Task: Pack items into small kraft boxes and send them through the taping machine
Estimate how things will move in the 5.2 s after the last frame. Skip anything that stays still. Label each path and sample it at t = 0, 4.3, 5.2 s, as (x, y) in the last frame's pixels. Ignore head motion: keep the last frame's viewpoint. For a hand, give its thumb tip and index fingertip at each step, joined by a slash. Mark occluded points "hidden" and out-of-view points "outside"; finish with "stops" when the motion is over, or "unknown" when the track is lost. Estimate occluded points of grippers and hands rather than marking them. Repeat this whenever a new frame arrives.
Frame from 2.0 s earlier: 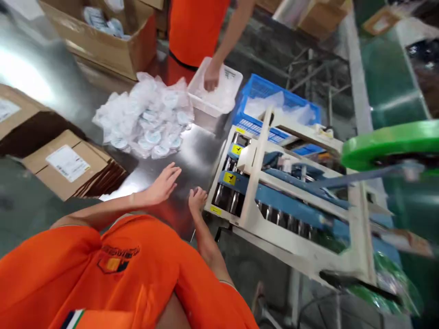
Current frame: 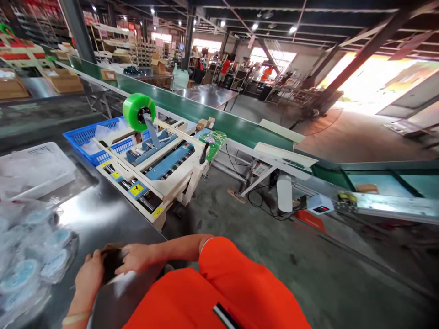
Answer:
small kraft box: (112, 262) (85, 266) (82, 267)
left hand: (99, 254)/(102, 256) (114, 256)/(107, 252) (103, 259)/(90, 253)
right hand: (125, 274)/(123, 276) (109, 252)/(110, 255) (120, 248)/(111, 246)

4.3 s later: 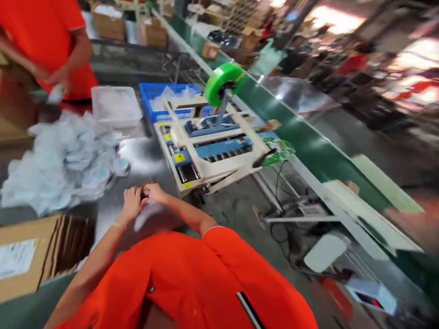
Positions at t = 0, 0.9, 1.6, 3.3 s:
small kraft box: (143, 193) (145, 196) (152, 162) (264, 128)
left hand: (147, 198)/(143, 192) (140, 194)/(132, 185) (154, 163)/(145, 154) (120, 205)/(120, 197)
right hand: (145, 192)/(144, 195) (151, 194)/(145, 189) (160, 192)/(161, 185) (141, 193)/(143, 195)

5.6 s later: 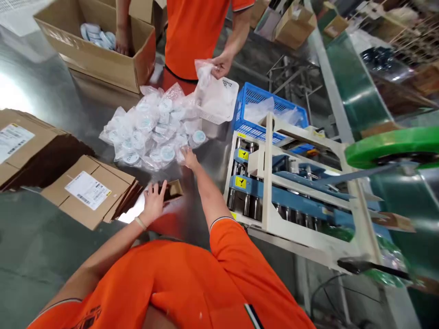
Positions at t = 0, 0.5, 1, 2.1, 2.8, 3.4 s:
small kraft box: (171, 190) (181, 194) (182, 192) (180, 191) (199, 174) (250, 169)
round item in plastic bag: (182, 154) (190, 171) hidden (181, 191) hidden hidden
left hand: (168, 202)/(166, 181) (179, 203)/(177, 183) (184, 202)/(181, 195) (181, 197)/(177, 185) (197, 183)/(190, 169) (244, 184)/(249, 163)
right hand: (182, 162)/(180, 152) (196, 184)/(190, 177) (176, 192)/(177, 196) (189, 194)/(185, 190) (204, 194)/(211, 189) (206, 197)/(208, 192)

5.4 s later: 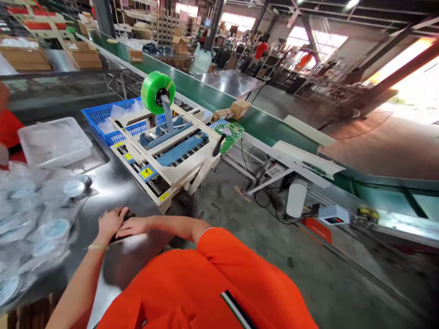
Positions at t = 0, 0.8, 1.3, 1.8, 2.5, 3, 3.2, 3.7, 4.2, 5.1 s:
small kraft box: (123, 222) (112, 230) (106, 235) (51, 282) (82, 256) (86, 253) (97, 242) (86, 249) (91, 247) (139, 158)
round item in plastic bag: hidden hidden hidden hidden (97, 235) (108, 235) (112, 234) (104, 241) hidden hidden
left hand: (125, 210)/(121, 210) (118, 225)/(110, 225) (118, 228)/(103, 228) (97, 268)/(67, 269) (114, 244)/(93, 237) (115, 239)/(111, 241) (116, 240)/(112, 237) (89, 252)/(84, 249) (101, 242)/(97, 237) (152, 164)/(137, 154)
right hand: (119, 239)/(119, 241) (117, 222)/(116, 216) (130, 236)/(122, 220) (83, 235)/(81, 241) (110, 231)/(105, 236) (105, 239)/(106, 241) (117, 218)/(116, 220) (125, 234)/(126, 236) (119, 234)/(109, 230) (142, 212)/(142, 206)

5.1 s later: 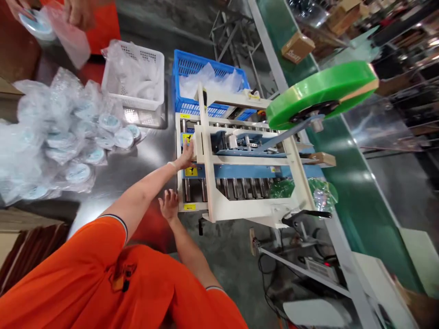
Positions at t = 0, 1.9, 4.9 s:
small kraft box: (195, 151) (323, 165) (323, 165)
small kraft box: hidden (120, 242) (100, 246)
right hand: (160, 199)/(163, 192) (137, 225)/(130, 221) (131, 207)/(128, 206)

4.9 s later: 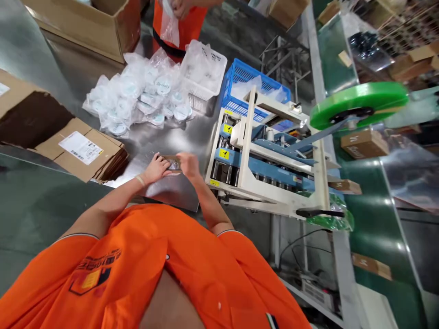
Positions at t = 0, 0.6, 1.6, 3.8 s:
small kraft box: (172, 164) (169, 165) (208, 133) (373, 190)
left hand: (172, 173)/(171, 170) (159, 165)/(159, 156) (193, 148)/(189, 135) (184, 164)/(179, 169)

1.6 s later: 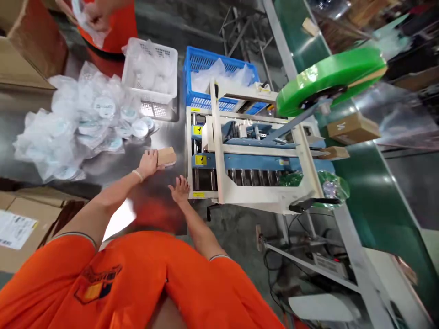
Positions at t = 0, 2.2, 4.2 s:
small kraft box: (165, 157) (362, 193) hidden
small kraft box: hidden (151, 203) (136, 199)
left hand: (164, 166)/(156, 153) (152, 196)/(150, 200) (128, 215)/(131, 190)
right hand: (170, 185)/(176, 178) (157, 212)/(150, 206) unknown

